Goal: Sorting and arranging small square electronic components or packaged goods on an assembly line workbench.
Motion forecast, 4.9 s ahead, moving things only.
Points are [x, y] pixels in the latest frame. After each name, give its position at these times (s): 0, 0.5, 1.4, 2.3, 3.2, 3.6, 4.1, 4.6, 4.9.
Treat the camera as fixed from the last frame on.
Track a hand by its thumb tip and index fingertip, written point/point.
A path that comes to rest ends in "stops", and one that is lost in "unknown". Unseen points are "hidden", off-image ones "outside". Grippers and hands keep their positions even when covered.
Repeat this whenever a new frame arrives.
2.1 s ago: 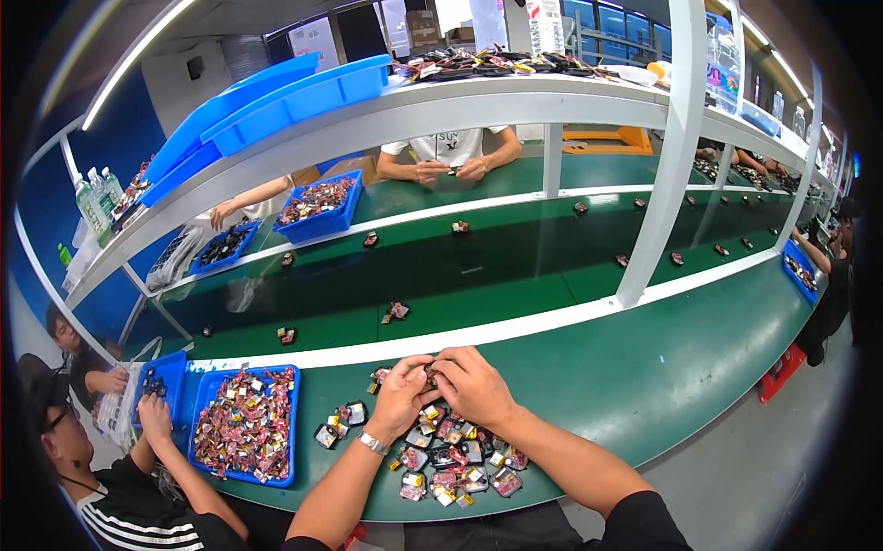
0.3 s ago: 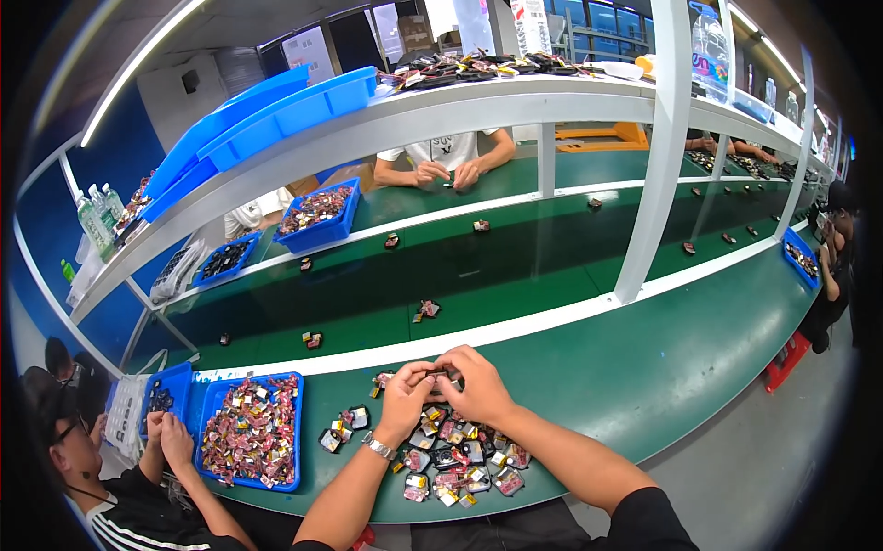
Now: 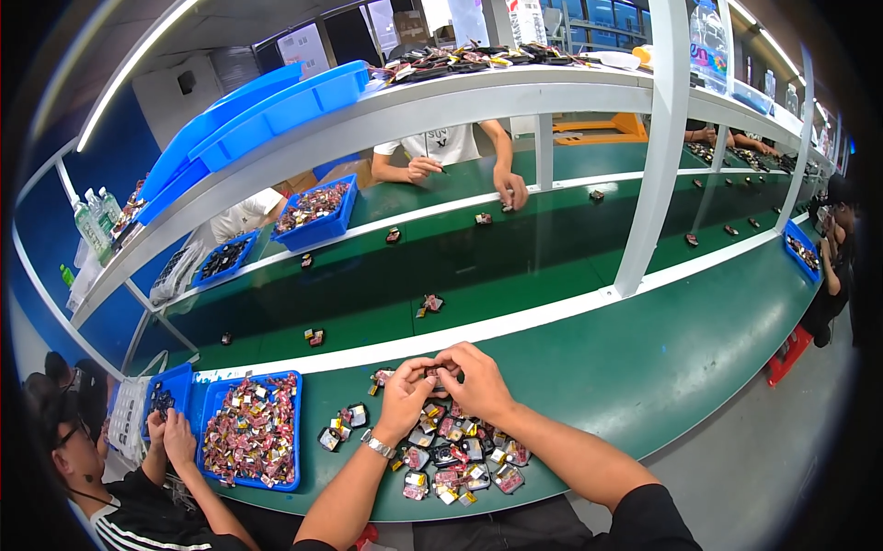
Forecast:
black module with pink circuit board: [441, 375] [481, 304] [528, 284] stops
black module with pink circuit board: [432, 303] [432, 303] [431, 389] [438, 375] [432, 378] stops
left hand: [432, 377]/[434, 363] [421, 369]/[418, 349] [429, 371]/[448, 369] [439, 383]/[443, 358] [429, 382]/[435, 366] stops
right hand: [443, 371]/[441, 359] [498, 292]/[501, 290] [459, 389]/[437, 354] [448, 381]/[447, 375] [445, 388]/[443, 382] [444, 387]/[439, 380] stops

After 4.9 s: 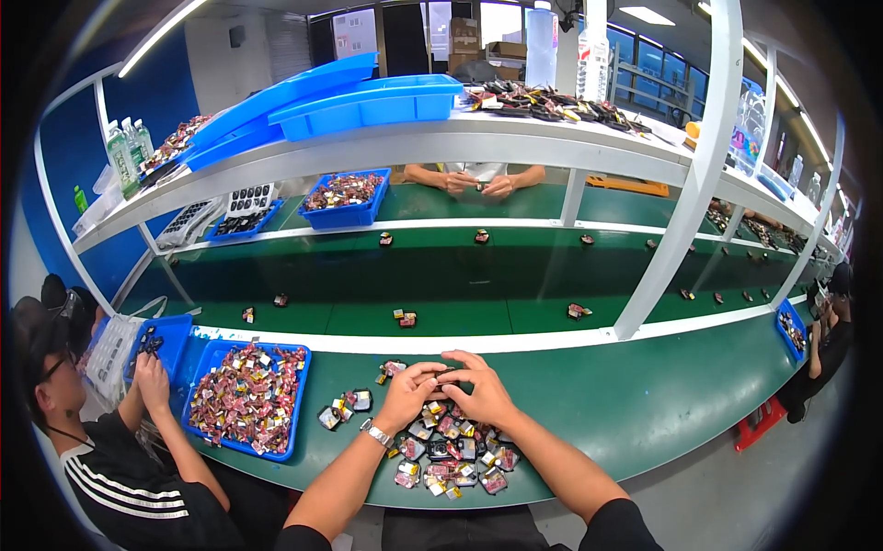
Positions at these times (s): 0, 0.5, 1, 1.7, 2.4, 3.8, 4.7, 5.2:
black module with pink circuit board: [441, 379] [442, 381] [442, 382] [452, 383] [461, 380] [525, 324] stops
black module with pink circuit board: [406, 318] [406, 318] [406, 318] [406, 318] [406, 318] [440, 396] [439, 383] [446, 383]
right hand: [448, 388]/[442, 377] [450, 382]/[448, 374] [450, 384]/[449, 376] [446, 383]/[449, 375] [446, 386]/[449, 381] [460, 394]/[450, 358] [453, 384]/[447, 373] [452, 385]/[451, 380]

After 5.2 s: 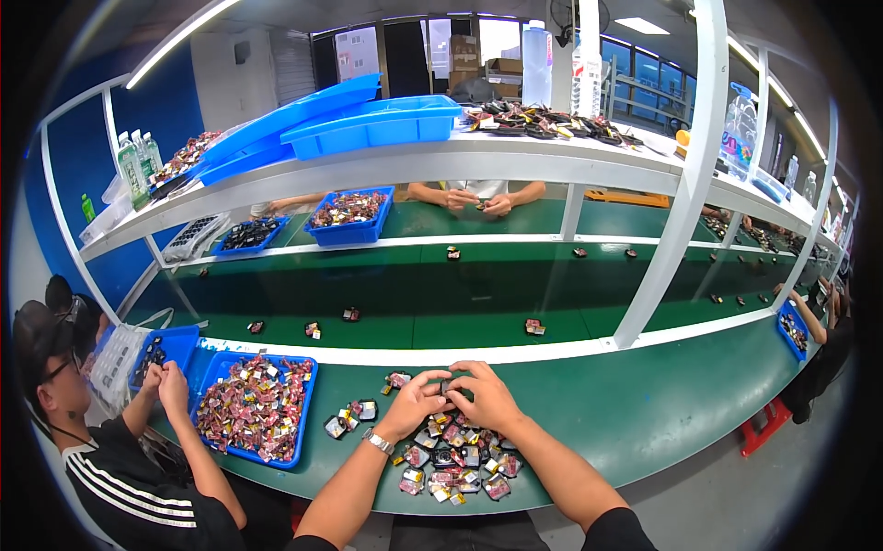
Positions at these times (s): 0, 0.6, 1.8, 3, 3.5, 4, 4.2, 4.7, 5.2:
black module with pink circuit board: [448, 387] [447, 391] [444, 389] [445, 388] [438, 384] [491, 345] [509, 330] stops
black module with pink circuit board: [350, 314] [350, 314] [350, 314] [350, 314] [350, 314] [350, 314] [369, 308] [632, 385] [633, 467]
left hand: [443, 396]/[449, 376] [438, 390]/[446, 377] [432, 386]/[439, 374] [435, 388]/[440, 376] [431, 381]/[434, 368] [433, 380]/[440, 380] [438, 381]/[444, 382] [424, 374]/[428, 377] [462, 399]/[470, 396]
right hand: [454, 395]/[454, 390] [447, 401]/[447, 394] [445, 398]/[440, 384] [448, 389]/[448, 383] [441, 393]/[441, 375] [443, 331]/[453, 305] [416, 326]/[427, 299] [479, 389]/[485, 351] [484, 434]/[488, 388]

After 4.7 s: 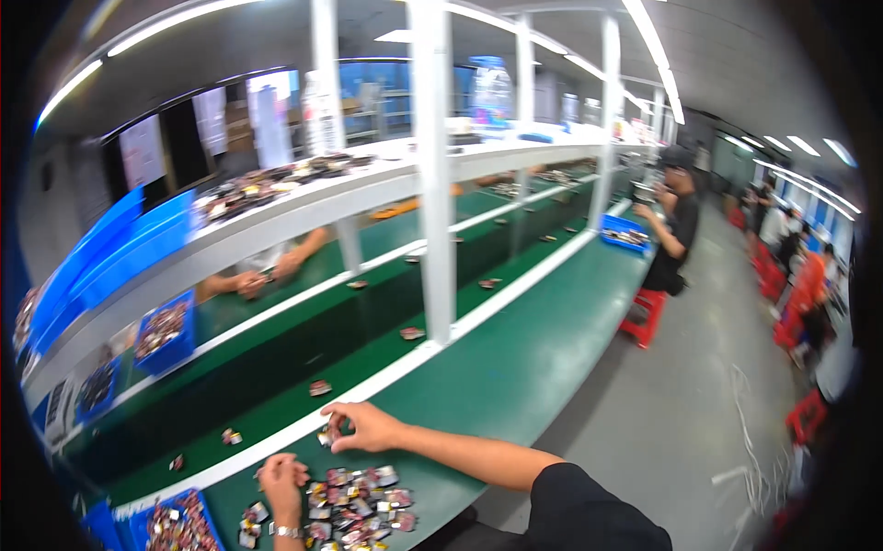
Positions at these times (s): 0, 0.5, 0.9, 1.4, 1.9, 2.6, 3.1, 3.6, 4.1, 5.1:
black module with pink circuit board: [330, 433] [368, 485] [284, 452] [274, 468] [260, 473] [250, 467] [259, 464] [281, 453] [288, 444] [277, 480]
left hand: [287, 459]/[292, 459] [325, 466]/[333, 459] [272, 452]/[278, 442] [291, 466]/[295, 455] [291, 462]/[290, 446] [301, 456]/[297, 441] [300, 458]/[299, 443] [300, 462]/[299, 446] [310, 475]/[309, 458] [300, 456]/[296, 441]
right hand: [335, 449]/[321, 415] [358, 487]/[332, 449] [559, 521]/[557, 535] [557, 519]/[556, 536] [541, 511]/[545, 517] [310, 446]/[304, 435] [340, 461]/[335, 455] [439, 539]/[434, 535] outside [315, 441]/[308, 434]

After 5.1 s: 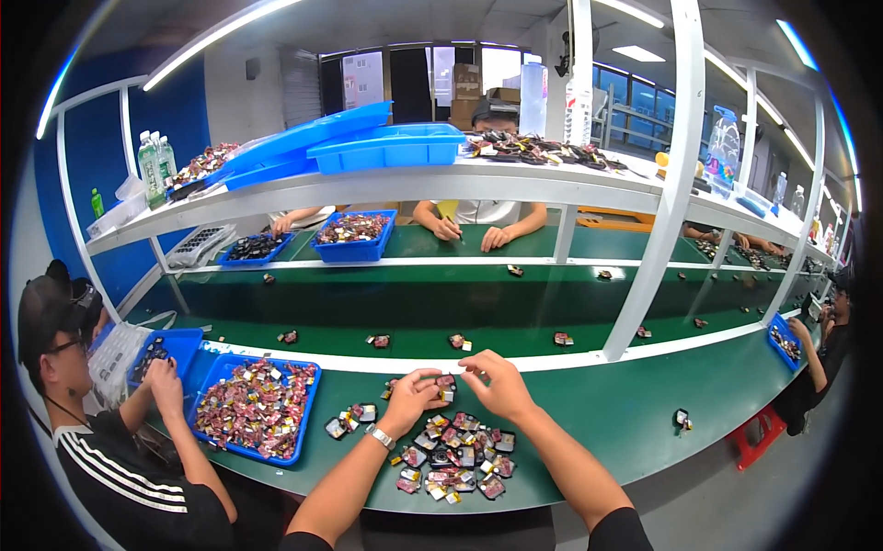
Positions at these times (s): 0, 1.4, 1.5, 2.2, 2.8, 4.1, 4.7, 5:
right hand: [465, 380]/[463, 371] [452, 403]/[451, 396] [452, 404]/[451, 397] [447, 404]/[447, 399] [444, 404]/[442, 396] [447, 396]/[445, 389] stops

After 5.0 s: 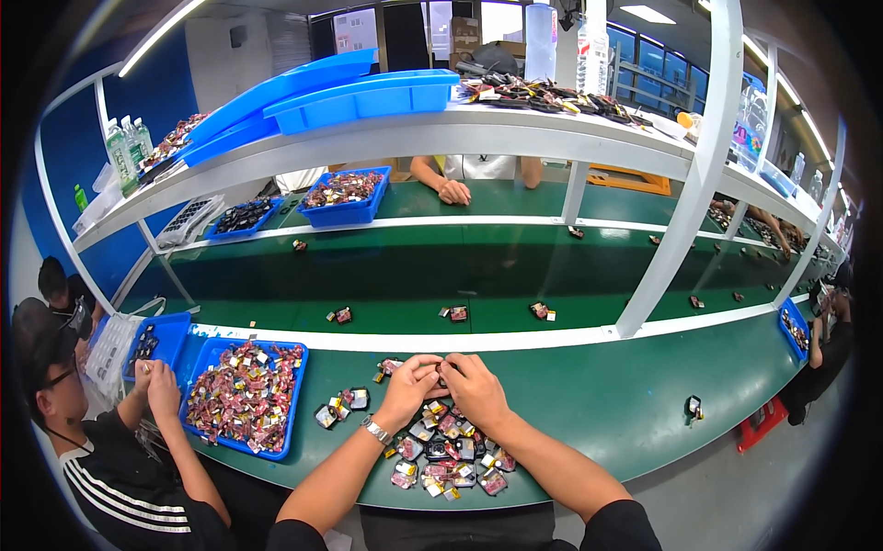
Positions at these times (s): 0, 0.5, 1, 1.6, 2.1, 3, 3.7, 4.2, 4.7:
black module with pink circuit board: [441, 375] [471, 351] [566, 315] stops
black module with pink circuit board: [542, 313] [542, 313] [553, 309] [469, 383] hidden hidden hidden hidden hidden
black module with pink circuit board: [455, 314] [455, 314] [455, 314] [455, 314] [412, 381] [437, 368] [468, 368] [489, 368] [483, 369]
right hand: [446, 376]/[446, 368] [471, 343]/[475, 336] [550, 314]/[567, 297] [478, 328]/[495, 311] [457, 379]/[456, 337] [450, 383]/[451, 376] [446, 386]/[447, 380] stops

